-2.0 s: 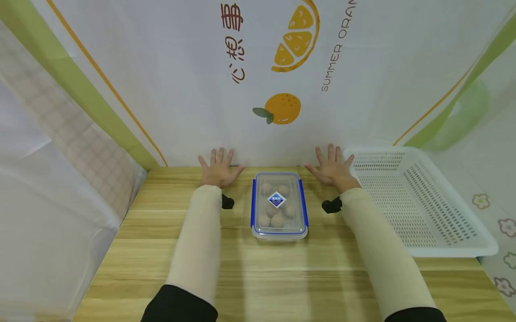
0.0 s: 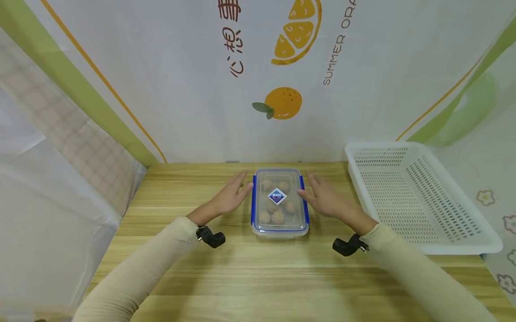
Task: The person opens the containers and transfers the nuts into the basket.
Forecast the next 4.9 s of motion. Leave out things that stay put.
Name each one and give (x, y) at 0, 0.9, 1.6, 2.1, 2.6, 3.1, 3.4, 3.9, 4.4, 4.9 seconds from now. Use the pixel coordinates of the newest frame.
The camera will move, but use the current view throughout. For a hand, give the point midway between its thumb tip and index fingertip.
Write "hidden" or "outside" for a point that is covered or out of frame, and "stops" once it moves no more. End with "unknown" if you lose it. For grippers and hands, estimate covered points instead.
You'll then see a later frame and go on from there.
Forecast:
left hand: (245, 177) (252, 183) (251, 185) (251, 185) (251, 186) (251, 186) (251, 186) (250, 184) (248, 191) (248, 188)

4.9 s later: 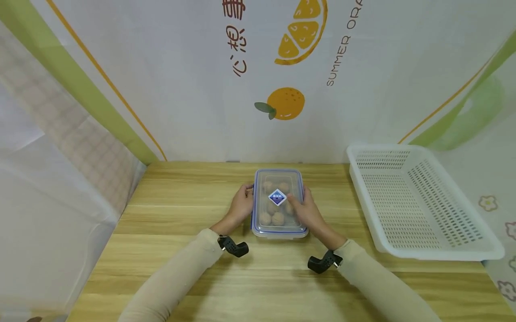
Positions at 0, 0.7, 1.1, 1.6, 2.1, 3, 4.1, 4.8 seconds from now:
clear plastic lid with blue rim: (279, 200) (279, 200) (279, 201) (279, 201) (280, 200) (283, 186) (280, 167) (254, 172)
left hand: (248, 188) (249, 188) (252, 196) (253, 197) (253, 195) (255, 176) (250, 164) (225, 163)
right hand: (293, 188) (302, 192) (298, 201) (298, 201) (299, 200) (303, 177) (302, 167) (277, 162)

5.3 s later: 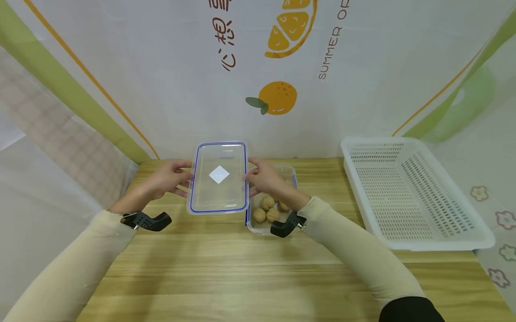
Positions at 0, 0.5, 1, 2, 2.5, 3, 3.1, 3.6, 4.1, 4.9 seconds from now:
clear plastic lid with blue rim: (219, 177) (204, 187) (195, 193) (191, 204) stops
left hand: (192, 170) (178, 181) (170, 188) (163, 200) (163, 202) (163, 201) (163, 199) (155, 186) (181, 177) (236, 181)
right hand: (242, 166) (224, 178) (218, 184) (212, 201) (211, 200) (210, 194) (210, 192) (210, 183) (233, 171) (261, 173)

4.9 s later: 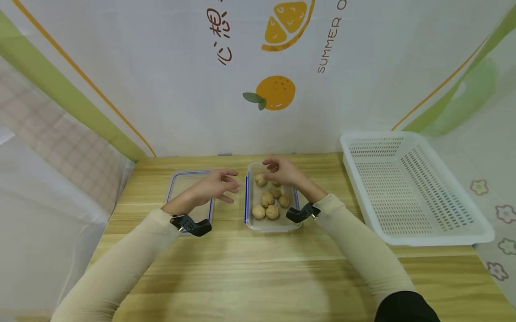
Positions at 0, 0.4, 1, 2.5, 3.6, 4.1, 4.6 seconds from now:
walnut: (261, 180) (261, 180) (260, 180) (261, 171) (296, 149) (341, 136) (366, 139)
left hand: (234, 178) (243, 186) (245, 190) stops
right hand: (259, 170) (257, 175) (255, 178) (255, 172) (289, 148) (334, 134) (361, 137)

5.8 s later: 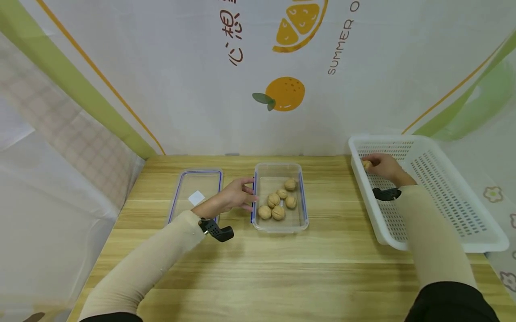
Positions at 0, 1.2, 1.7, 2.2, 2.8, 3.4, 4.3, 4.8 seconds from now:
right hand: (363, 164) (377, 143) (367, 140) (346, 141) (317, 152) (291, 163) (279, 175) (281, 182)

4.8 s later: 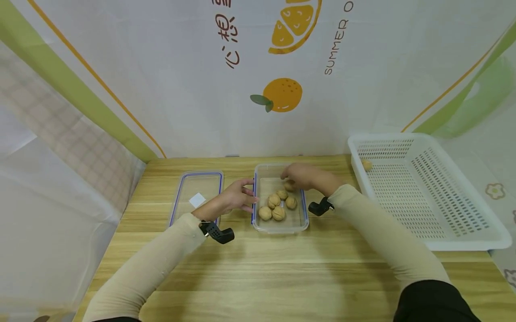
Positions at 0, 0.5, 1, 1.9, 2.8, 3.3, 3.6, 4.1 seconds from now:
walnut: (289, 185) (287, 184) (282, 179) (282, 165) (327, 141) (360, 134) (375, 137) (387, 149)
right hand: (281, 182) (285, 186) (274, 178) (276, 165) (321, 140) (354, 131) (368, 134) (381, 145)

